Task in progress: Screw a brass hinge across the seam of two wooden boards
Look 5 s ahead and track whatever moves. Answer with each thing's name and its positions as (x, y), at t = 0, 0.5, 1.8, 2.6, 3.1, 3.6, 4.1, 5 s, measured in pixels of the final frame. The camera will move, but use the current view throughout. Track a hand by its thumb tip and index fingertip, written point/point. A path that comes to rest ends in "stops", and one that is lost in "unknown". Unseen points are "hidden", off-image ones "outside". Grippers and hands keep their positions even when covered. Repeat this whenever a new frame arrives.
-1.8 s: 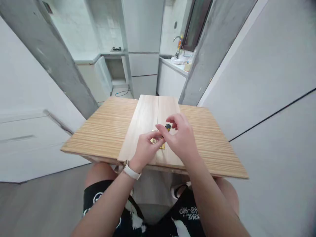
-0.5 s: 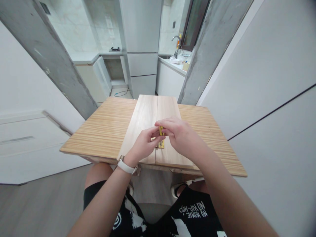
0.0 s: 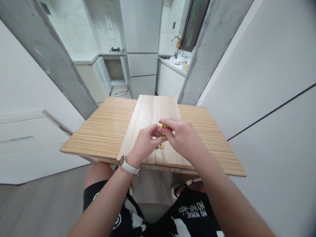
yellow and black screwdriver: (163, 130) (165, 129) (163, 129) (164, 130) (165, 130) (163, 131) (183, 133) (176, 143)
left hand: (165, 136)/(164, 134) (165, 136)/(163, 136) (165, 135)/(160, 136) (167, 138)/(166, 134) (167, 138)/(165, 133) (161, 144)/(162, 147) (168, 134)/(168, 138) (147, 138)/(149, 131)
right hand: (162, 127)/(158, 128) (161, 130)/(160, 125) (161, 131)/(158, 125) (166, 130)/(156, 125) (165, 130)/(157, 125) (166, 133)/(157, 125) (174, 132)/(174, 124) (179, 143)/(176, 143)

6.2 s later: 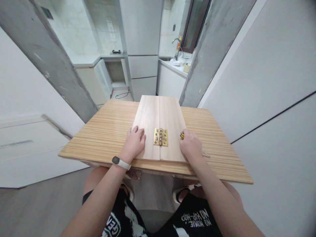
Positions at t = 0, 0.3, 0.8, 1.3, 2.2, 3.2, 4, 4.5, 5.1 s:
yellow and black screwdriver: (182, 136) (182, 134) (186, 133) (181, 121) hidden (160, 127) (160, 126) stops
left hand: (145, 135)/(145, 131) (145, 134)/(145, 129) (145, 134)/(146, 129) (153, 134)/(156, 134) (161, 136)/(162, 137) (160, 135)/(162, 133) (162, 133)/(164, 128) (162, 132)/(161, 128) (160, 132)/(161, 126)
right hand: (185, 137)/(183, 136) (184, 136)/(182, 134) (185, 130)/(184, 130) (187, 103)/(182, 117) unknown

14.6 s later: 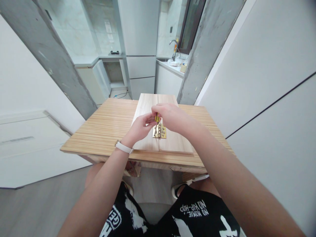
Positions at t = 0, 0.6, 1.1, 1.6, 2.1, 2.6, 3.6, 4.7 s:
left hand: (159, 123)/(161, 119) (161, 123)/(156, 121) (160, 124)/(161, 120) (159, 123)/(156, 121) (158, 123)/(161, 116) (159, 123)/(158, 118) (159, 123)/(157, 120) (156, 131)/(156, 128)
right hand: (162, 117)/(156, 120) (158, 112)/(159, 115) (159, 117)/(154, 119) (155, 111)/(159, 115) (159, 113)/(154, 116) (153, 110)/(159, 111) (154, 112)/(159, 114) (158, 117)/(150, 112)

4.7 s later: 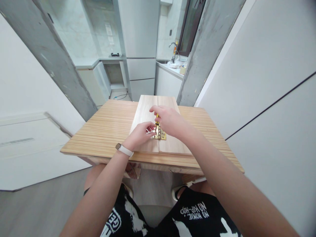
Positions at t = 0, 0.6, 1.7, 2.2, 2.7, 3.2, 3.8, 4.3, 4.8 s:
yellow and black screwdriver: (157, 119) (157, 118) hidden hidden (195, 119) (173, 121) (170, 122) (163, 121) hidden
small metal screw: hidden (156, 135) (183, 126) (179, 128) (177, 128) hidden hidden hidden hidden
left hand: (156, 133)/(156, 130) (156, 135)/(155, 136) (152, 131)/(151, 129) (151, 133)/(150, 131) stops
right hand: (158, 119)/(150, 114) (162, 119)/(149, 109) (185, 127)/(183, 128) (179, 128)/(180, 130) (187, 104)/(187, 112) (175, 104)/(176, 117) (170, 110)/(172, 119) (160, 106)/(162, 116) (164, 104)/(167, 116)

